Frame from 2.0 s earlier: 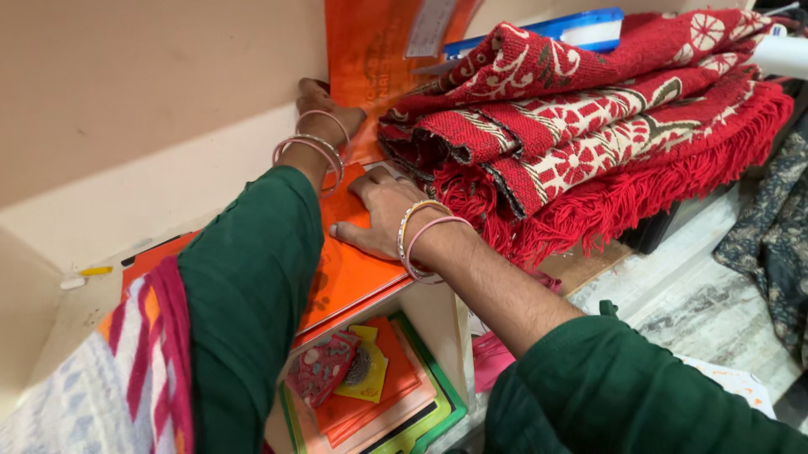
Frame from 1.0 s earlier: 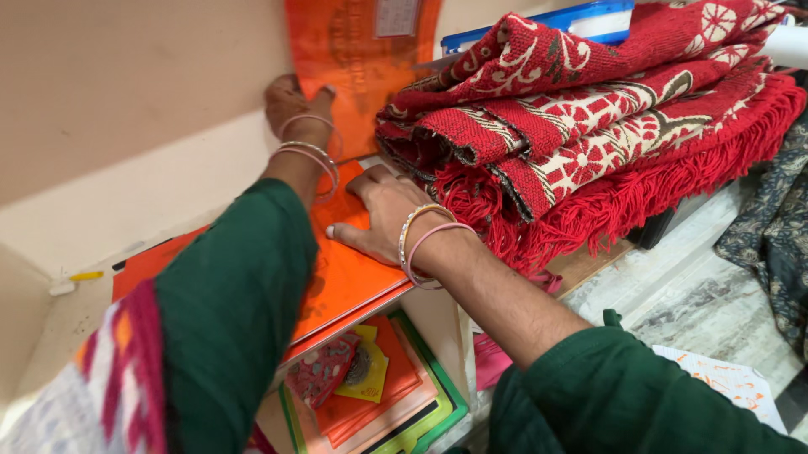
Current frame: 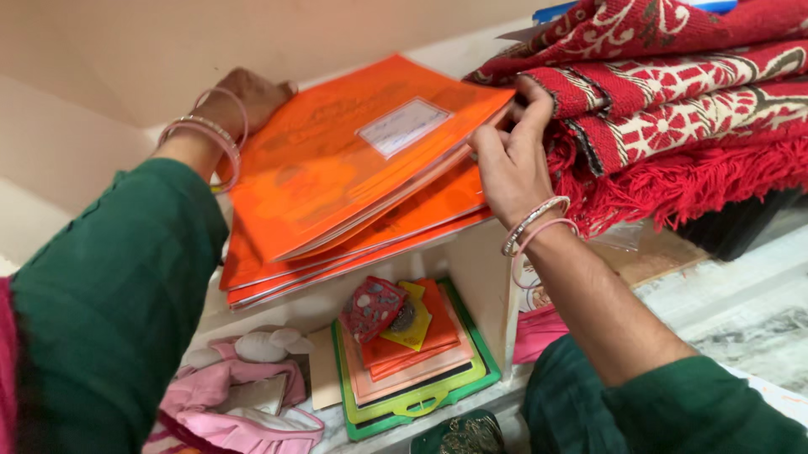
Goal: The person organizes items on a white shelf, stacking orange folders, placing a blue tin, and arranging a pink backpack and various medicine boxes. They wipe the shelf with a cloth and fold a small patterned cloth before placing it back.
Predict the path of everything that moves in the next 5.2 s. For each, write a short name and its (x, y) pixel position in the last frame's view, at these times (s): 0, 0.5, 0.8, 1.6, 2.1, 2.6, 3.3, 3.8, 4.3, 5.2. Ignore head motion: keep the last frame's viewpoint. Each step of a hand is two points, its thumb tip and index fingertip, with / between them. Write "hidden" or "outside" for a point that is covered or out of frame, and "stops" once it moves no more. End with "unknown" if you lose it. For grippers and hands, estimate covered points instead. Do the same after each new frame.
orange notebook with white label: (360, 151) (346, 205) (338, 196) (361, 190) (360, 188) (348, 179) stops
stack of orange notebooks: (360, 240) (360, 240) (337, 258) (362, 249) (362, 249) (362, 240) stops
left hand: (292, 87)/(271, 119) (310, 155)/(313, 143) (233, 181)/(251, 154) (246, 185)/(250, 177) (239, 184)/(222, 195) (180, 191)/(175, 168) (213, 182)/(192, 166) (223, 175)/(234, 164) (241, 180)/(233, 178) (323, 124)/(320, 136)
right hand: (484, 135)/(519, 89) (402, 261)/(411, 210) (401, 240)/(397, 202) (440, 221)/(440, 186) (439, 220)/(437, 185) (345, 241)/(336, 215) (300, 240)/(288, 218) (314, 237)/(302, 212) (311, 237)/(301, 211) (354, 108)/(345, 137)

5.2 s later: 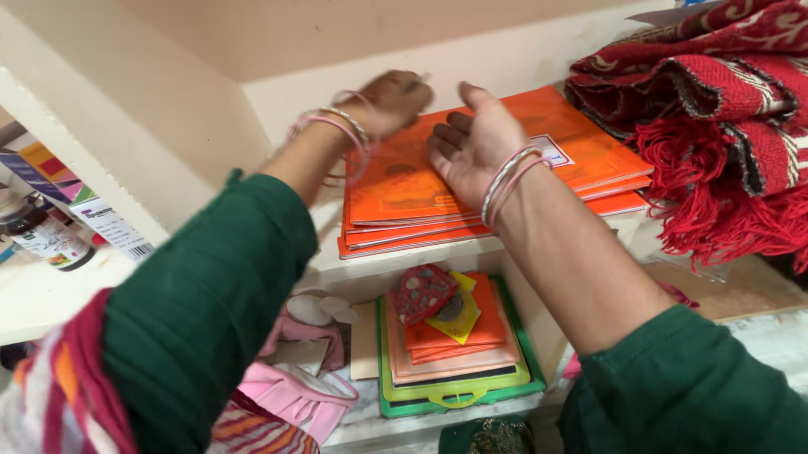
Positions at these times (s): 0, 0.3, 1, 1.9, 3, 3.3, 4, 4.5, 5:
orange notebook with white label: (505, 154) (505, 154) (505, 154) (505, 154) (505, 154) (505, 154) (480, 135) (421, 147) (373, 151)
stack of orange notebooks: (473, 224) (473, 224) (473, 224) (473, 224) (473, 224) (473, 224) (490, 200) (436, 209) (392, 206)
black crayon: (417, 83) (463, 144) (475, 155) (462, 154) (460, 151) (460, 154) hidden hidden hidden
small white eraser: hidden (267, 164) hidden hidden (331, 91) (484, 139) (602, 105) (543, 121) (494, 127)
left hand: (422, 97)/(413, 110) (469, 111)/(458, 100) (349, 137)/(319, 126) (460, 100)/(431, 116) (334, 109)/(336, 99) (461, 112)/(455, 78) (434, 246)/(419, 142) (367, 235)/(346, 158) (341, 237)/(312, 173)
right hand: (467, 81)/(444, 113) (487, 120)/(451, 115) (489, 101)/(490, 121) (499, 114)/(474, 109) (481, 106)/(475, 114) (492, 117)/(479, 112) (578, 127)/(618, 123) (525, 136)/(557, 132) (478, 139)/(492, 138)

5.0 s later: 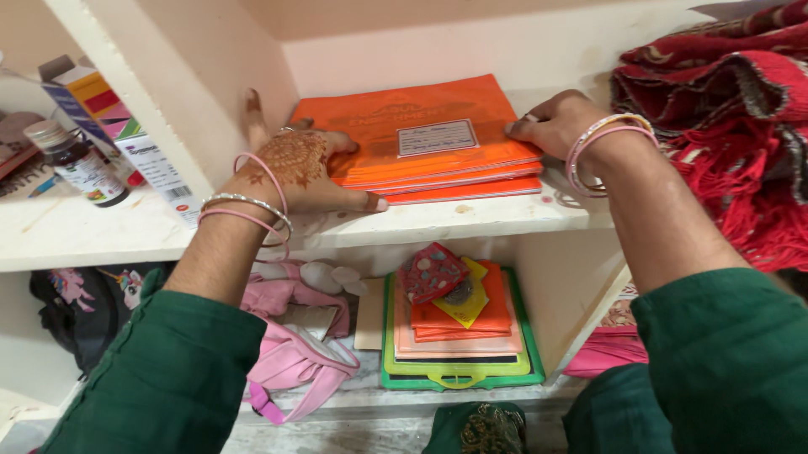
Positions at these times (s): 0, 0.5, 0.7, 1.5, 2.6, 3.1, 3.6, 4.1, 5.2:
orange notebook with white label: (410, 131) (388, 142) stops
stack of orange notebooks: (423, 187) (386, 200) stops
black crayon: hidden hidden (547, 137) hidden hidden hidden (524, 108) hidden (640, 76)
small white eraser: (530, 119) (539, 126) (544, 130) (576, 151) (498, 132) (506, 134) (531, 128) (537, 128) (642, 97)
blue cartoon pencil tin: hidden outside outside outside (604, 86) (577, 136) stops
white paper with orange and blue scribbles: (722, 9) (722, 9) (722, 9) (722, 9) (722, 9) (722, 9) outside outside outside
left hand: (370, 213)/(347, 150) (505, 69)/(533, 86) (513, 125)/(566, 125) (569, 122)/(587, 116) (469, 81)/(496, 105) (485, 83)/(504, 107) (521, 73)/(533, 99) (525, 73)/(539, 99) (641, 34)/(653, 62)
right hand: (512, 132)/(525, 133) (517, 95)/(508, 120) (532, 146)/(545, 151) outside (626, 122)/(684, 56) (690, 73)/(715, 48) outside outside outside

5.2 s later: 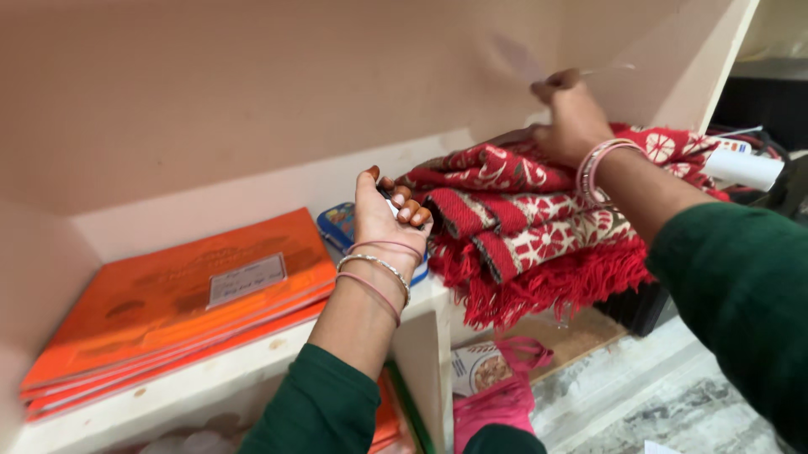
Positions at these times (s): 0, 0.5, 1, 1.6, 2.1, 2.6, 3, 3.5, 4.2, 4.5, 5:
black crayon: (385, 194) hidden hidden hidden hidden hidden hidden hidden hidden outside outside
yellow crayon: hidden hidden hidden hidden hidden hidden (600, 398) (617, 414) outside outside outside
white paper with orange and blue scribbles: (537, 66) (509, 95) (486, 121) (590, 205) outside (685, 433) (651, 409) (677, 414) outside outside outside
left hand: (374, 166)/(387, 185) (367, 163)/(379, 179) (374, 160)/(385, 179) (437, 230)/(453, 259) (584, 353)/(583, 386) (633, 373)/(624, 390) (636, 390)/(630, 399) (666, 411)/(654, 408) (574, 424)/outside outside outside
right hand: (542, 130)/(537, 91) (508, 144)/(503, 116) (492, 134)/(492, 127) (633, 221)/(675, 199) outside (697, 449)/(689, 441) (651, 413)/(664, 389) (697, 384)/(659, 389) outside/(639, 450) outside outside

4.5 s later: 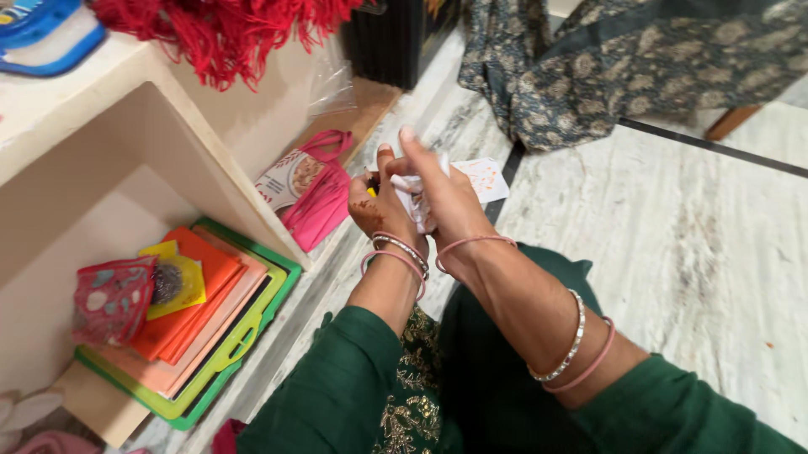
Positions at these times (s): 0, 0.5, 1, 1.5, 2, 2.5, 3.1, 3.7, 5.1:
black crayon: (375, 184) (414, 176) (414, 145) (414, 126) (404, 157) (406, 165) (410, 169) hidden hidden
yellow crayon: (371, 193) (411, 183) (424, 137) (411, 130) (401, 159) (402, 167) (407, 171) hidden hidden
white paper with orange and blue scribbles: (417, 192) (467, 172) (486, 114) (480, 119) (452, 178) (449, 188) hidden hidden hidden
white paper with orange marks: (480, 182) (480, 182) (480, 182) (480, 182) (480, 182) (450, 169) (451, 181) (430, 158) (377, 115)
left hand: (381, 147)/(389, 178) (431, 152)/(425, 170) (427, 106)/(436, 132) (426, 109)/(423, 127) (415, 147)/(411, 161) (419, 158)/(416, 170) (424, 163)/(420, 173) (412, 136)/(422, 159) (319, 124)/(344, 118)
right hand: (419, 142)/(391, 169) (450, 165)/(437, 170) (475, 109)/(463, 110) (472, 117)/(475, 116) (457, 180)/(452, 167) (457, 190)/(455, 173) (452, 197)/(450, 183) (419, 134)/(419, 133) (356, 72)/(348, 85)

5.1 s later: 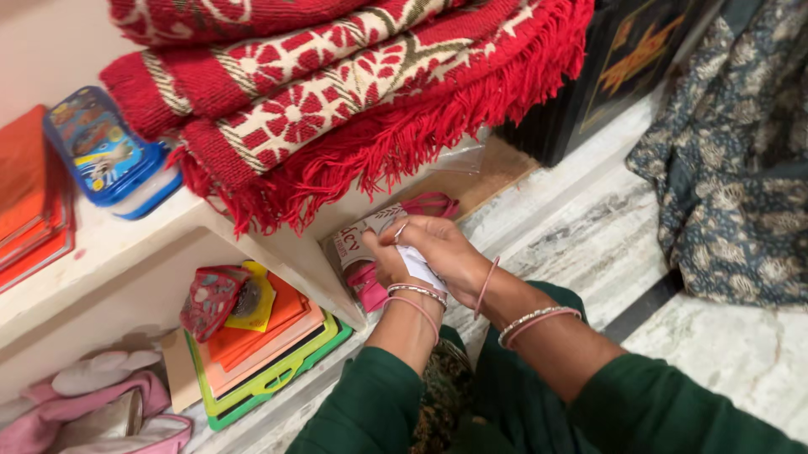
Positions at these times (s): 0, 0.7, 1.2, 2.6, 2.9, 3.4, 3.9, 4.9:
white paper with orange and blue scribbles: hidden (408, 247) (400, 254) (398, 254) (391, 264) (369, 273) (187, 251) (221, 225)
white paper with orange marks: (419, 265) (404, 270) (391, 277) (408, 246) (401, 258) (381, 266) (204, 232) (250, 197)
left hand: (365, 231)/(398, 227) (344, 248)/(373, 249) (340, 278)/(378, 277) (276, 297)/(320, 307) (273, 296)/(317, 307) (277, 297)/(316, 308) (179, 305)/(237, 297) (95, 420)/(126, 425)
right hand: (398, 232)/(384, 240) (379, 238)/(385, 252) (387, 243)/(372, 254) (381, 229)/(380, 276) (373, 245)/(374, 276) (325, 263)/(346, 286) (211, 255)/(108, 173) (238, 231)/(235, 161)

